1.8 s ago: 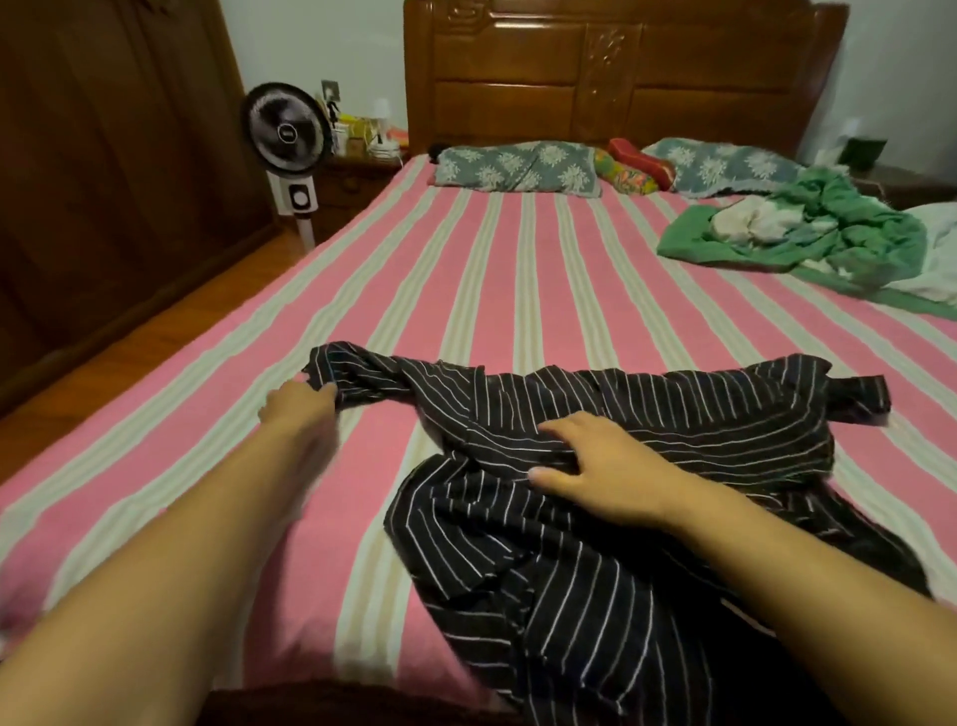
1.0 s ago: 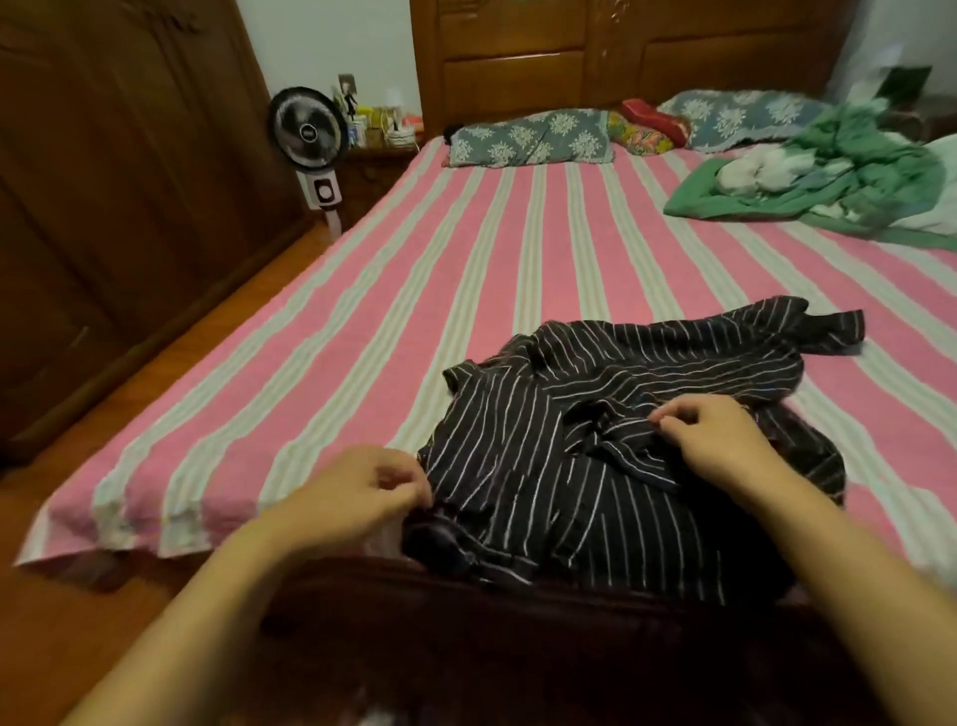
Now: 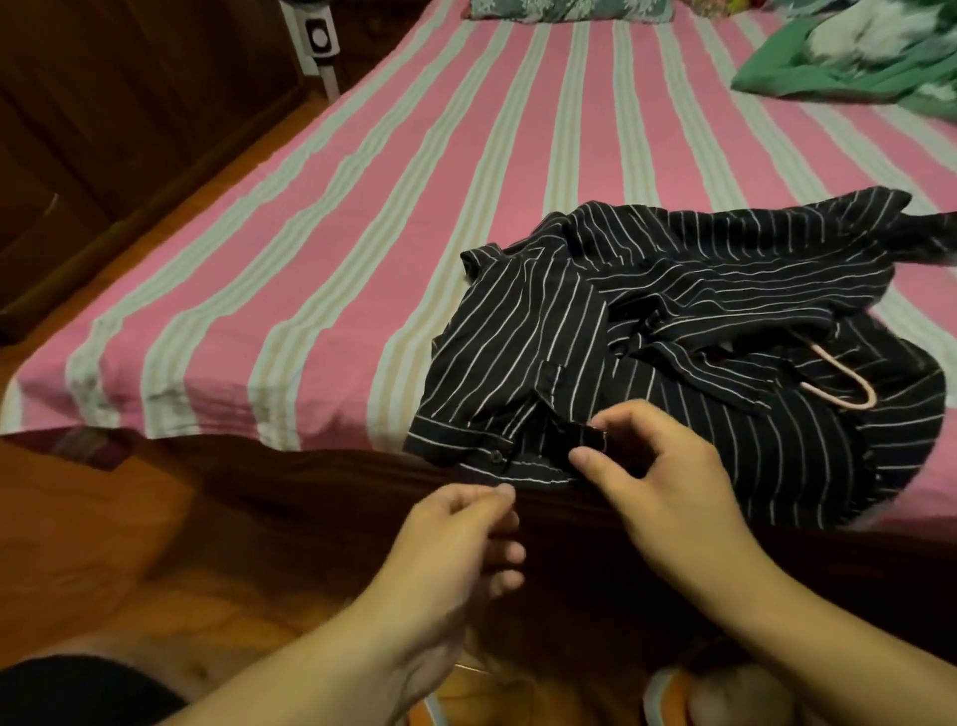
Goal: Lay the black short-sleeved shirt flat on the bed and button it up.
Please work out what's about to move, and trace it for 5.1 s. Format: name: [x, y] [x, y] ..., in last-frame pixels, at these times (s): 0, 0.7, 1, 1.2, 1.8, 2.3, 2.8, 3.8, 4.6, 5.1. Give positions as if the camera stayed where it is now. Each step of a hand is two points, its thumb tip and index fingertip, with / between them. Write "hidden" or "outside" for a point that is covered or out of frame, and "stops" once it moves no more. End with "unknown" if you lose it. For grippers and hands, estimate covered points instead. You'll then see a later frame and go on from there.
black pinstriped shirt: [680, 359] [676, 359] [670, 358] [670, 358] [665, 357] [668, 357] [667, 356] [630, 341] [633, 292] [649, 340]
pink hanger: [815, 350] [815, 350] [815, 350] [815, 350] [815, 350] [815, 350] [815, 350] [815, 350] [795, 354] [428, 200]
left hand: [517, 492]/[520, 504] [487, 444]/[484, 425] [481, 436]/[457, 440] [492, 431]/[491, 410] [499, 434]/[474, 425] [515, 453]/[505, 439] [521, 449]/[508, 435] [404, 326]/[395, 286] [744, 328]/[725, 319] [427, 242]/[428, 229]
right hand: [573, 453]/[579, 441] [544, 460]/[564, 464] [528, 438]/[532, 439] [519, 428]/[518, 430] [522, 473]/[508, 440] [517, 463]/[524, 446] [524, 452]/[519, 437] [655, 316]/[641, 304] [910, 264]/[924, 231] outside

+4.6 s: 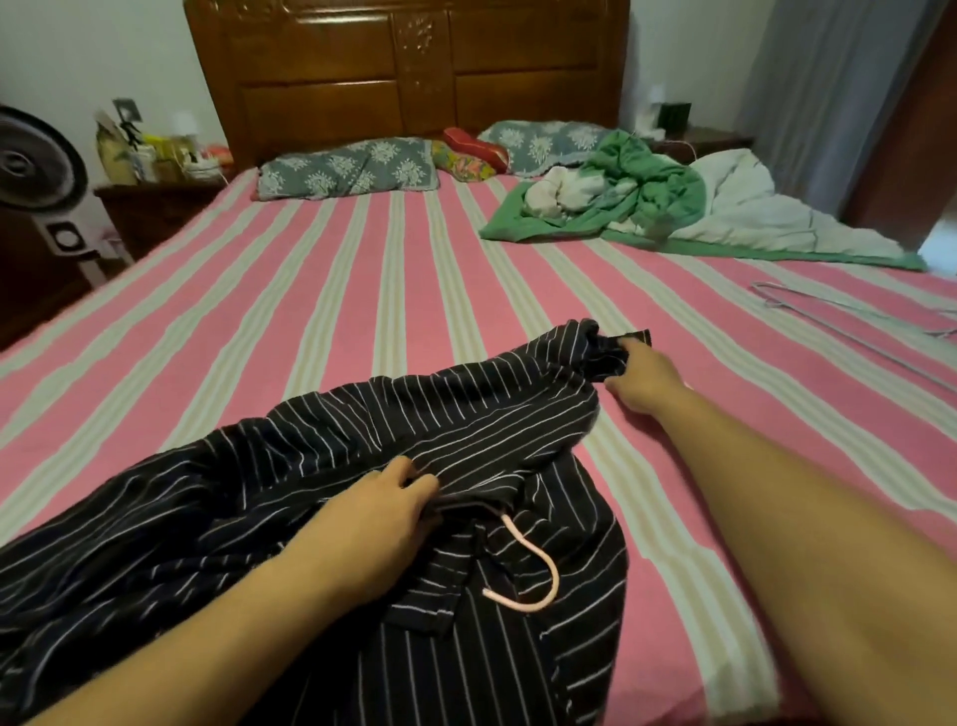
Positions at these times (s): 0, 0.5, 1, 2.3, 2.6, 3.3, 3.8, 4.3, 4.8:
black pinstriped shirt: [359, 479] [344, 560] [292, 618] [230, 629] [246, 595] [189, 608] [165, 622] stops
pink hanger: [508, 524] [88, 431] [79, 615] [68, 681] stops
left hand: [449, 512]/[436, 500] [92, 482]/[111, 456] [18, 675]/[96, 538] [439, 610]/[480, 545] [270, 618]/[291, 593] [272, 679]/[276, 711] [263, 721]/[302, 713] outside [257, 715]/[274, 703]
right hand: [614, 382]/[616, 350] [647, 487]/[631, 485] [632, 540]/[617, 554] [640, 570]/[610, 549] [397, 681]/[371, 646] [298, 701]/[296, 672] [295, 720]/[263, 715] [336, 712]/[308, 719] [337, 677]/[267, 673]

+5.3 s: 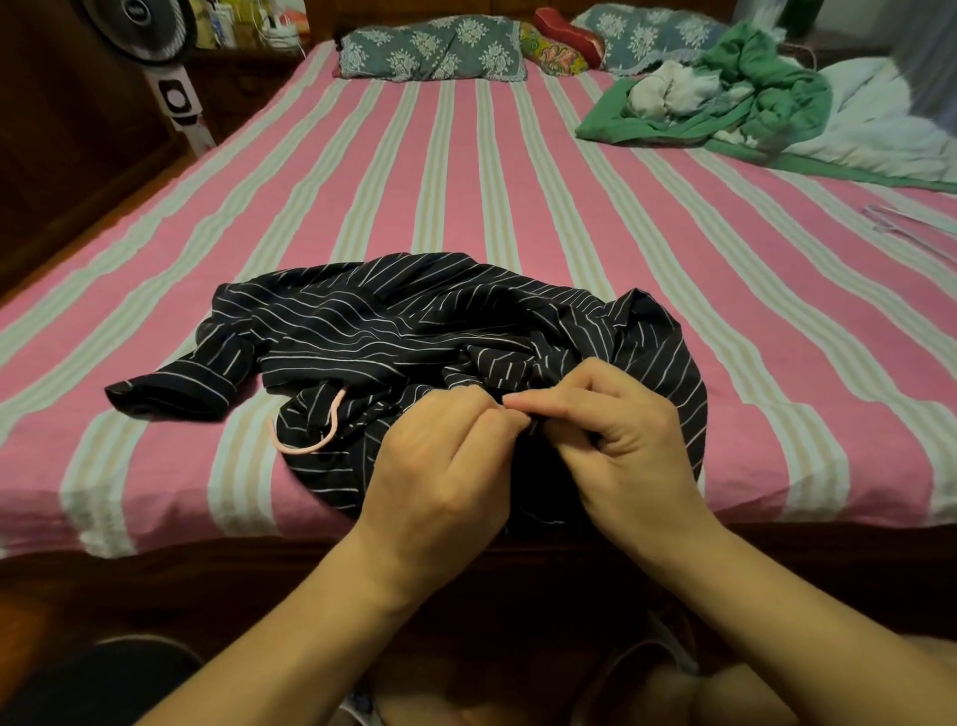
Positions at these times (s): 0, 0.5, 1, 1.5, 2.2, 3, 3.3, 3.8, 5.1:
black pinstriped shirt: [449, 359] [450, 356] [451, 357] [434, 361] [423, 384] outside hidden hidden hidden
pink hanger: [335, 412] [335, 412] [335, 412] [335, 412] [311, 321] outside hidden hidden hidden
left hand: [497, 406]/[503, 417] [483, 399]/[502, 397] [479, 411]/[485, 409] [520, 476]/[537, 416] [281, 331]/[282, 332] unknown
right hand: [546, 412]/[510, 393] [531, 398]/[509, 380] [521, 402]/[503, 386] [562, 419]/[549, 402] [432, 370]/[428, 309] unknown

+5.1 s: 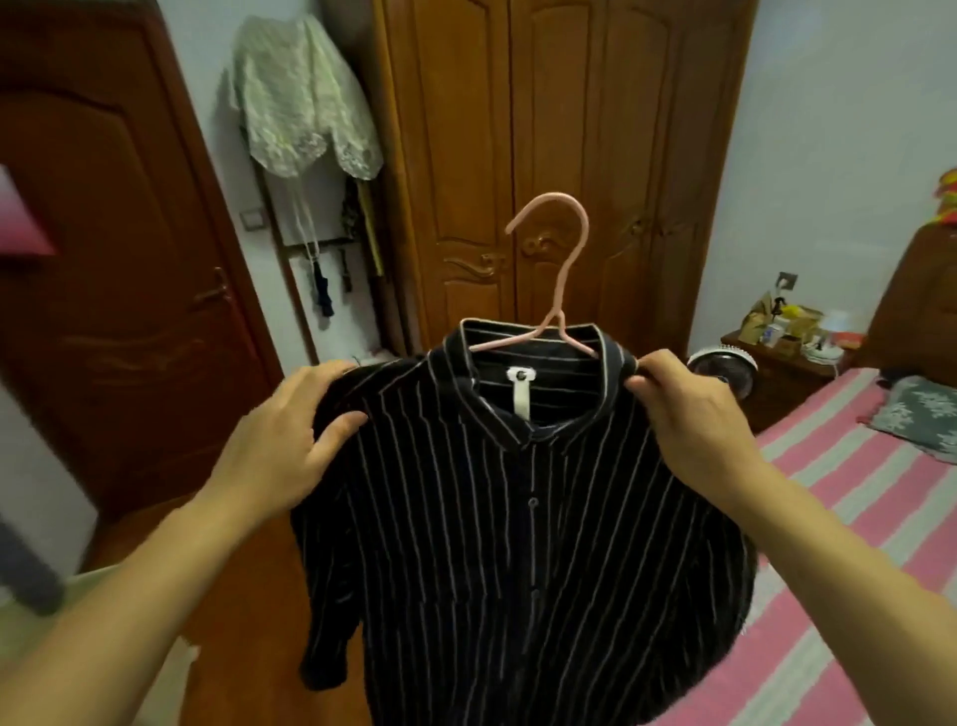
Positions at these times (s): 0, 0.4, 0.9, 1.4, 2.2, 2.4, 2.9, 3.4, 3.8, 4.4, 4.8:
black pinstriped shirt: [531, 539] [405, 547] [303, 506] [185, 493] outside outside outside outside hidden hidden hidden
pink hanger: [556, 317] [376, 387] [252, 358] outside hidden hidden hidden hidden hidden hidden hidden
left hand: [357, 398]/[362, 372] [215, 425]/[236, 410] [194, 396]/[187, 424] outside unknown
right hand: [631, 380]/[636, 387] [454, 401]/[477, 428] [398, 363]/[400, 386] [200, 367]/[217, 389] outside outside outside [96, 487]/[95, 492] [682, 514]/[679, 523] unknown

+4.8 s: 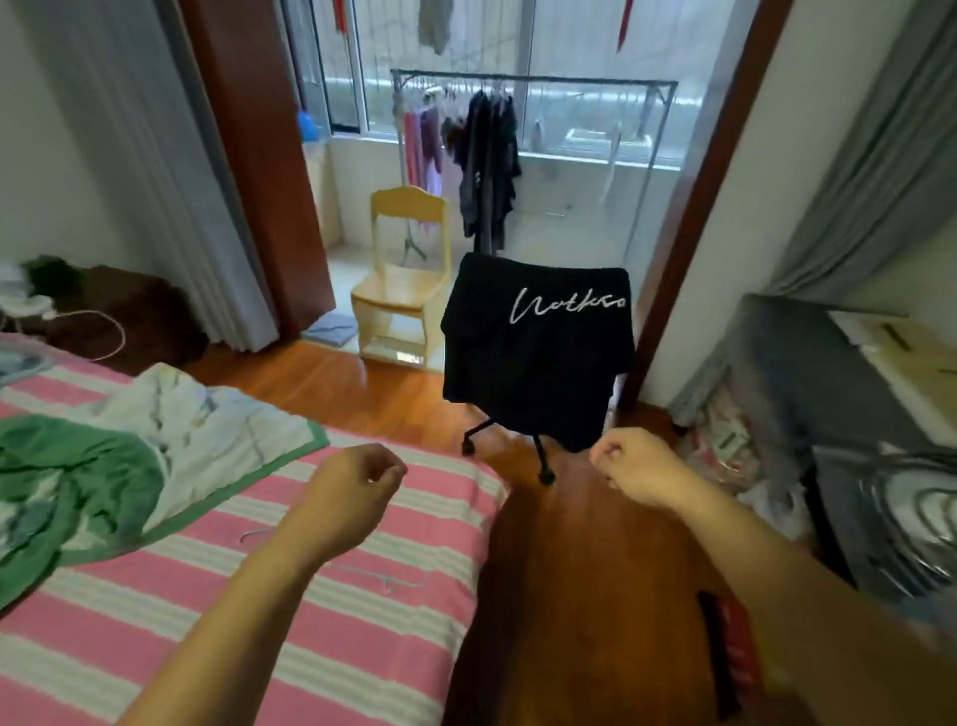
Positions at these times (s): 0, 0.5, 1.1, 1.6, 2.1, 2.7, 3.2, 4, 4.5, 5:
black short-sleeved shirt: [538, 344] [538, 344] [538, 344] [538, 344] [538, 344] [531, 314] [493, 357] [189, 687] outside outside
left hand: [396, 469]/[407, 479] [558, 308]/[565, 314] [588, 264]/[580, 244] [556, 277]/[554, 276] [543, 284]/[546, 267] [576, 259]/[577, 258] [526, 247]/[537, 231] outside unknown
right hand: [595, 454]/[587, 467] [682, 307]/[675, 315] [684, 287]/[690, 291] [635, 287]/[630, 290] [577, 284]/[572, 298] [611, 258]/[601, 260] [510, 222]/[485, 212] [153, 323]/[181, 337] outside outside

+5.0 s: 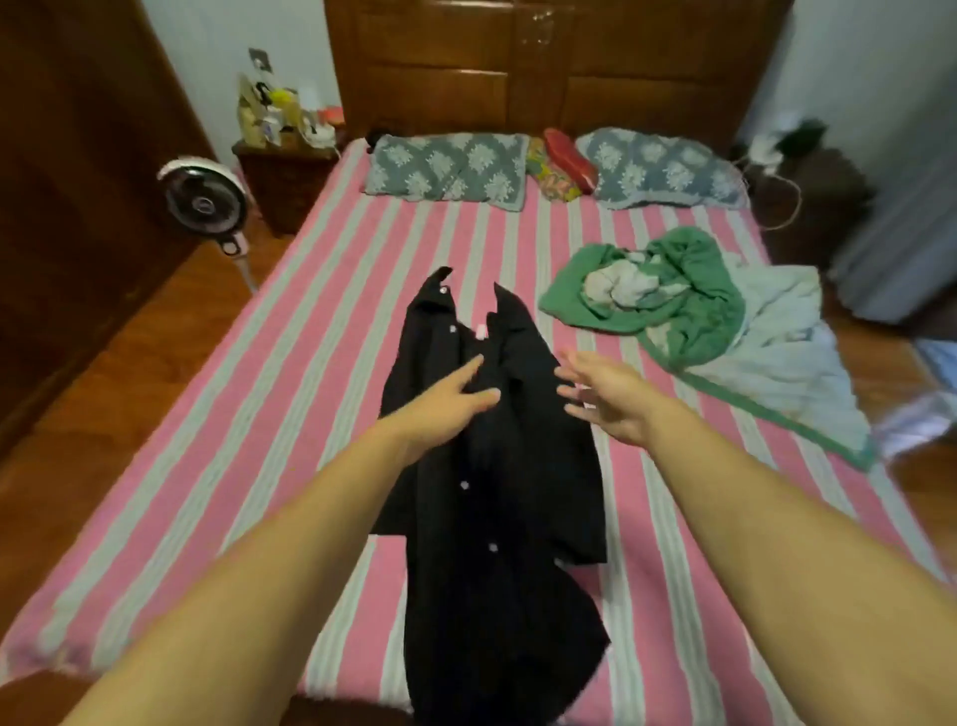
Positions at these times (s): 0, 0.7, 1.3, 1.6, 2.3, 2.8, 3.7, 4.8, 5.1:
black short-sleeved shirt: [493, 494] [493, 494] [493, 494] [483, 520] [466, 511] [471, 523] [463, 508] [445, 517] [445, 510]
light blue wire hanger: [835, 562] [778, 536] [658, 498] [568, 472] [642, 432] [528, 460] [516, 473] [445, 442] [466, 462]
left hand: [497, 400]/[476, 365] [566, 562]/[568, 563] [495, 566]/[491, 563] [390, 490]/[363, 496] [391, 488]/[374, 475] [384, 599]/[379, 604] [421, 469]/[413, 480] [410, 407]/[413, 402] [407, 414]/[406, 416]
right hand: [563, 360]/[554, 356] [751, 592]/[773, 590] [643, 530]/[680, 528] [544, 507]/[571, 505] [596, 459]/[641, 452] [534, 514]/[559, 486] [526, 505]/[538, 459] [453, 470]/[467, 427] [472, 430]/[477, 430]

